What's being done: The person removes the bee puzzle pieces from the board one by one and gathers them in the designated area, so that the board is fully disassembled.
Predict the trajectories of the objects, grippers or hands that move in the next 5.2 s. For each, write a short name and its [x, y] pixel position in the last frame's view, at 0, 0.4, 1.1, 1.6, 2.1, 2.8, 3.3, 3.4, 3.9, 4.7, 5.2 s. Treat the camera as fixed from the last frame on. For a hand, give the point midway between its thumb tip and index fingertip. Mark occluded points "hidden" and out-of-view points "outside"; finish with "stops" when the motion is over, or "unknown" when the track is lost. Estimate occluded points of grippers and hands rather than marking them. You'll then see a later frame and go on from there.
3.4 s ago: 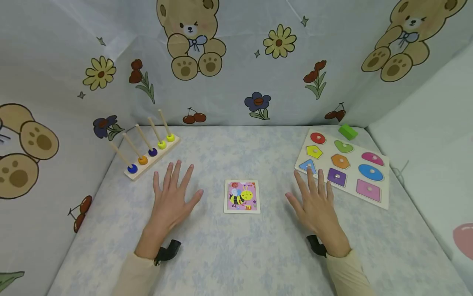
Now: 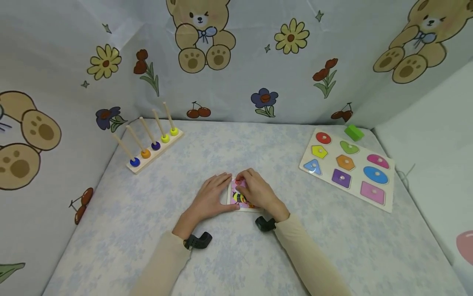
pink corner puzzle piece with red flower: [237, 183] [238, 183] [237, 182] [238, 183] [243, 181] [252, 183] [270, 185] [272, 186] [276, 188] stops
right hand: [239, 184] [240, 185] [239, 184] [239, 185] [242, 183] [258, 185] [274, 186] [277, 187] [281, 188] [274, 181] [251, 184]

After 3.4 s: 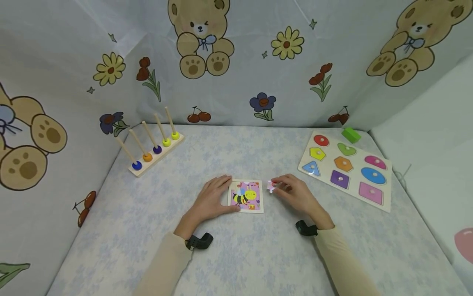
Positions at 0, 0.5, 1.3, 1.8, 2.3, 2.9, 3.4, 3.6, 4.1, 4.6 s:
right hand: [276, 188] [281, 189] [273, 182] [251, 185] [243, 188] stops

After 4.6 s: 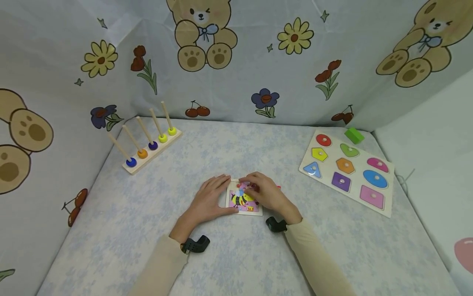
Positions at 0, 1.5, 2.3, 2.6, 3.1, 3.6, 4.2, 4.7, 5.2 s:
pink edge puzzle piece with wing tip: [244, 186] [260, 186] [281, 187] [290, 190] [290, 192] [290, 192] [292, 192] stops
right hand: [244, 187] [262, 188] [285, 189] [294, 191] [294, 194] [293, 194] [269, 187] [256, 191] [255, 194]

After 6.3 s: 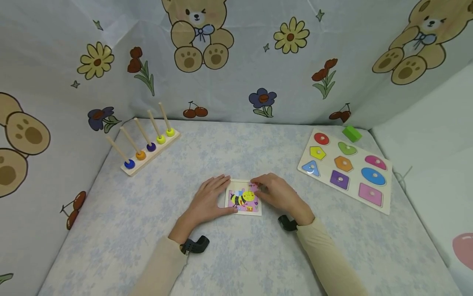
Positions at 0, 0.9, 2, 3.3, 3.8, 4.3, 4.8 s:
pink corner puzzle piece with yellow tab: [254, 187] [280, 181] [305, 195] hidden [306, 195] stops
right hand: [256, 189] [282, 181] [309, 196] [288, 189] [259, 191] [243, 192] [236, 195]

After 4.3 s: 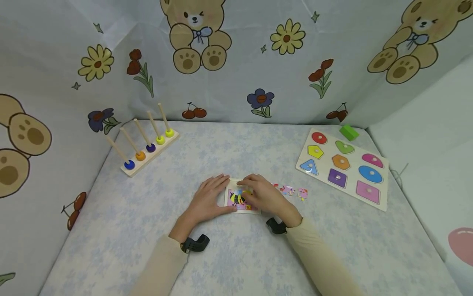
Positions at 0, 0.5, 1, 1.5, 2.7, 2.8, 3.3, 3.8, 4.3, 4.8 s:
pink puzzle piece with bee tail: [232, 196] [232, 196] [233, 197] [233, 196] [235, 194] [236, 193] [249, 194] [266, 196] [273, 200] [274, 201]
right hand: [242, 191] [235, 194] [234, 194] [236, 194] [239, 193] [240, 193] [255, 194] [271, 197] [279, 202] [280, 204]

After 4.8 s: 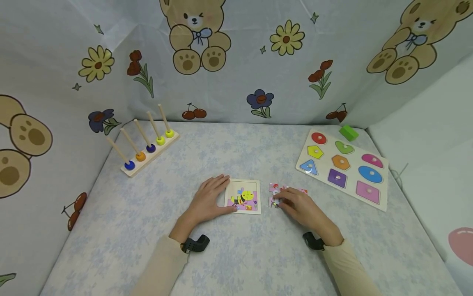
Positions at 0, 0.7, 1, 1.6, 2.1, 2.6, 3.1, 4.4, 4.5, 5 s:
right hand: [280, 204] [276, 199] [265, 196] [247, 194] [245, 196] [244, 195] [246, 194] [247, 193] [248, 193] [251, 190]

